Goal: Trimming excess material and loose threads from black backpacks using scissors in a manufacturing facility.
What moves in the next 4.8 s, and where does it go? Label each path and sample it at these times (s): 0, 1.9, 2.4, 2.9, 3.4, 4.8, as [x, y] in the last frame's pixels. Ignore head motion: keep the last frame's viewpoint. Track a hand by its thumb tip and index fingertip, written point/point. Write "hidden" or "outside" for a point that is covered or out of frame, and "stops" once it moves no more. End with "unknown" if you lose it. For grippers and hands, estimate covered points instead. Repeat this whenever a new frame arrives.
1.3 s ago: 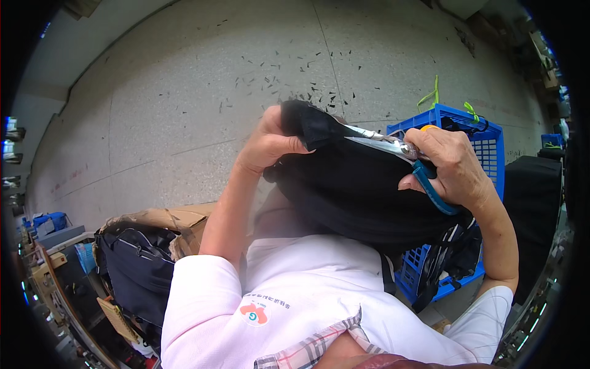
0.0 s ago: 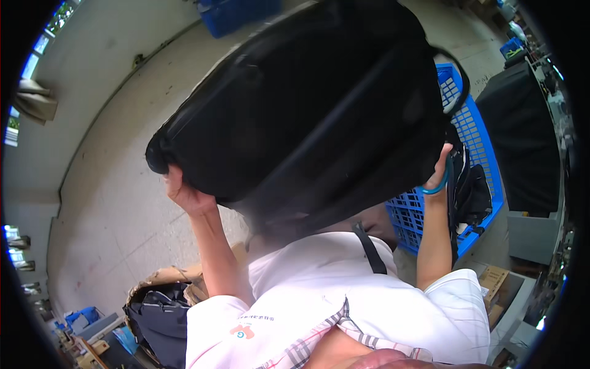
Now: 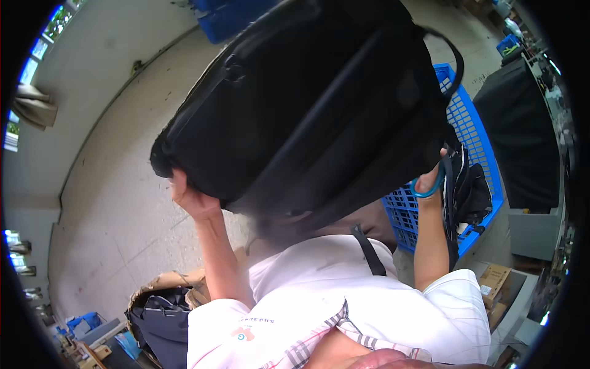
scissors with teal and yellow handles: [435, 177] [392, 146] [351, 138] [328, 134] [319, 131] [303, 113]
black backpack: [309, 115] [273, 160] [277, 154] [269, 159] [269, 163] [277, 164]
left hand: [179, 170]/[177, 149] [179, 72]/[183, 60] [211, 94]/[214, 82] [203, 107]/[203, 92] [201, 116]/[201, 102] [230, 113]/[231, 105]
right hand: [441, 146]/[416, 129] [369, 171]/[368, 145] [338, 173]/[344, 133] [317, 165]/[325, 129] [311, 166]/[318, 129] [290, 150]/[302, 106]

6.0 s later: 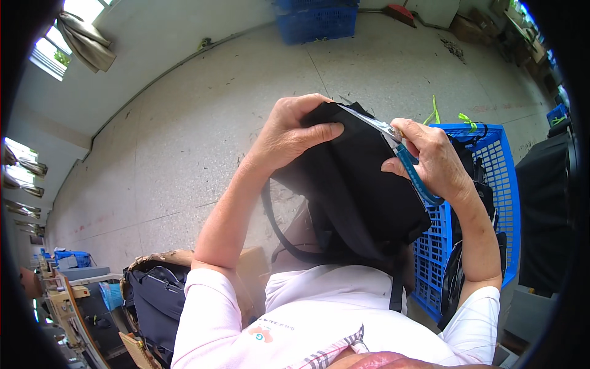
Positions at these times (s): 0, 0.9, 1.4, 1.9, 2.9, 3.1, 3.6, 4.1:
scissors with teal and yellow handles: [397, 142] [431, 131] [431, 195] [431, 219] [452, 185] [421, 159] [428, 193] [485, 259]
black backpack: [355, 184] [350, 188] [340, 180] [315, 186] [210, 186] [122, 320] [170, 300] hidden
left hand: [345, 132]/[343, 119] [324, 129]/[325, 118] [277, 105]/[282, 96] [231, 116]/[237, 105] [130, 195]/[125, 189] [94, 366]/[92, 357] [182, 319]/[186, 318] [215, 241]/[217, 239]
right hand: [379, 168]/[397, 137] [425, 148]/[414, 130] [415, 208]/[412, 188] [422, 243]/[423, 206] [445, 179]/[441, 170] [413, 159]/[408, 153] [417, 203]/[421, 190] [479, 256]/[486, 256]

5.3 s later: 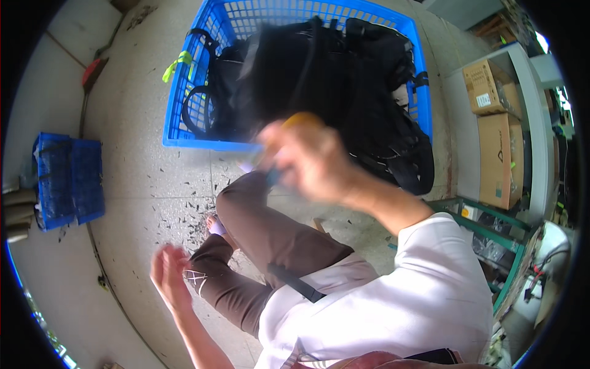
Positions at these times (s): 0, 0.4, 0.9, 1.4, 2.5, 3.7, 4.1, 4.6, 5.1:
scissors with teal and yellow handles: [272, 155] [198, 347] [206, 290] [236, 257] [179, 320] [181, 332] [180, 330] [150, 324] [122, 326]
black backpack: [295, 83] [205, 223] [217, 331] [219, 296] [215, 300] [213, 309] [211, 310] [201, 302] [195, 298]
left hand: [164, 251]/[169, 244] [156, 257]/[154, 223] outside/[180, 352] [160, 342]/[154, 332] [160, 360]/[150, 344] [163, 364]/[155, 354] [155, 360]/[149, 343] [137, 346]/[143, 334] [134, 338]/[127, 330]
right hand: [282, 163]/[265, 139] [202, 341]/[186, 333] [230, 315]/[193, 303] [245, 284]/[226, 261] [211, 347]/[173, 305] [212, 353]/[172, 322] [212, 353]/[171, 318] [181, 352]/[142, 305] [163, 351]/[111, 313]

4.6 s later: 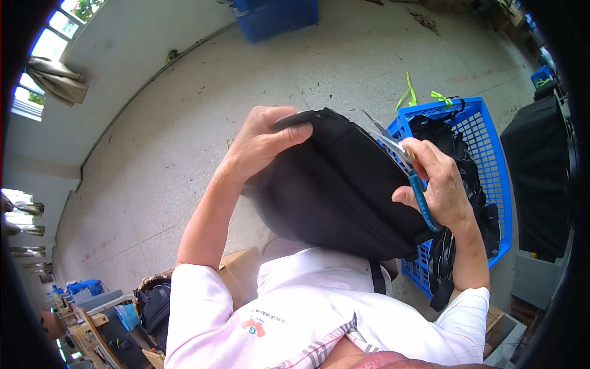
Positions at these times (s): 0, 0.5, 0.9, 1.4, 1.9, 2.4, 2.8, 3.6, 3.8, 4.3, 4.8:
scissors with teal and yellow handles: [410, 166] [430, 145] [435, 150] [443, 149] [437, 124] [481, 171] [463, 152] [452, 164] [452, 167] [444, 172] [441, 175]
black backpack: [332, 189] [363, 184] [364, 187] [368, 192] [368, 183] [372, 127] [343, 191] [345, 194] [346, 194] [344, 203] [347, 207]
left hand: [312, 128]/[308, 134] [355, 135]/[358, 124] [363, 135]/[359, 128] [385, 144]/[368, 140] [378, 116]/[373, 82] [288, 82]/[294, 79] [359, 139]/[345, 132] [368, 151]/[351, 143] [367, 150]/[351, 142] [373, 171]/[358, 163] [375, 180]/[364, 168]
right hand: [388, 202]/[405, 151] [411, 188]/[430, 131] [415, 187]/[433, 135] [428, 187]/[444, 140] [413, 152]/[414, 113] [458, 175]/[461, 143] [441, 207]/[456, 132] [435, 200]/[453, 149] [437, 196]/[454, 156] [431, 205]/[445, 166] [431, 211]/[443, 173]

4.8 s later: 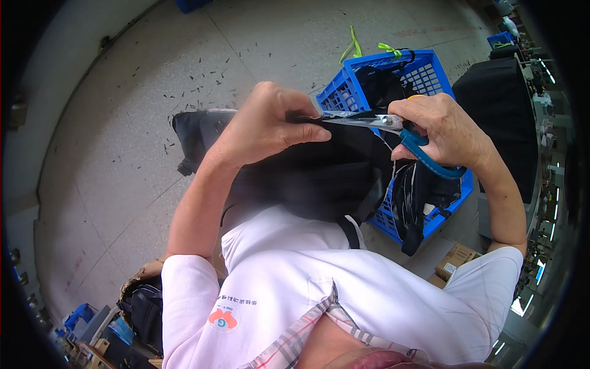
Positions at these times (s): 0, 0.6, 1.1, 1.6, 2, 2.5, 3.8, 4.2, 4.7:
scissors with teal and yellow handles: [398, 125] [384, 95] [408, 131] [395, 134] [387, 138] [373, 138] [363, 142] [353, 140] [340, 137]
black backpack: [300, 168] [291, 156] [309, 156] [307, 159] [304, 162] [302, 167] [295, 173] [296, 175] [293, 178]
left hand: [326, 136]/[313, 124] [287, 99]/[275, 76] [221, 119]/[227, 108] [216, 127]/[218, 114] [212, 139]/[208, 125] [214, 148]/[208, 131] [210, 162]/[204, 147] [211, 167]/[206, 150] [212, 171]/[207, 155]
right hand: [392, 162]/[400, 123] [369, 121]/[360, 94] [408, 167]/[398, 123] [391, 177]/[399, 131] [384, 176]/[392, 136] [370, 176]/[377, 135] [362, 175]/[364, 134] [352, 173]/[350, 127] [341, 173]/[341, 127]

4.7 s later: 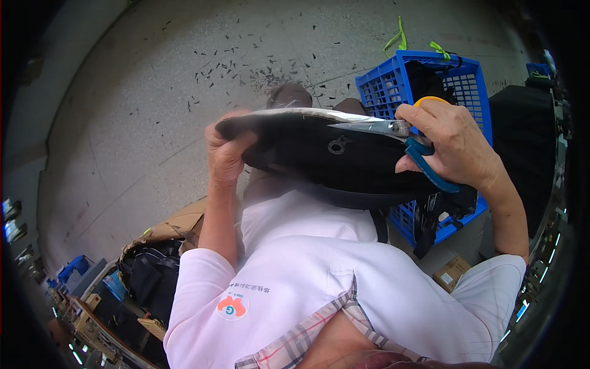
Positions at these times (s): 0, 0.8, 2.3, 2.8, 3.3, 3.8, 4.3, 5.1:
scissors with teal and yellow handles: [404, 131] [386, 130] [344, 119] [460, 79] [467, 128] [461, 129] [457, 121] [461, 111]
black backpack: [341, 161] [339, 163] [342, 167] [341, 142] [351, 140] [346, 142] stops
left hand: [253, 137]/[249, 119] [256, 144]/[256, 123] [289, 140]/[289, 119] [245, 111]/[248, 95] [247, 102]/[250, 87] [242, 105]/[245, 90] [246, 102]/[252, 87] [246, 103]/[251, 88]
right hand: [397, 168]/[407, 121] [382, 162]/[391, 121] [345, 175]/[347, 112] [453, 129]/[442, 75] [461, 171]/[463, 119] [452, 162]/[462, 121] [448, 153]/[458, 113] [451, 151]/[456, 110]

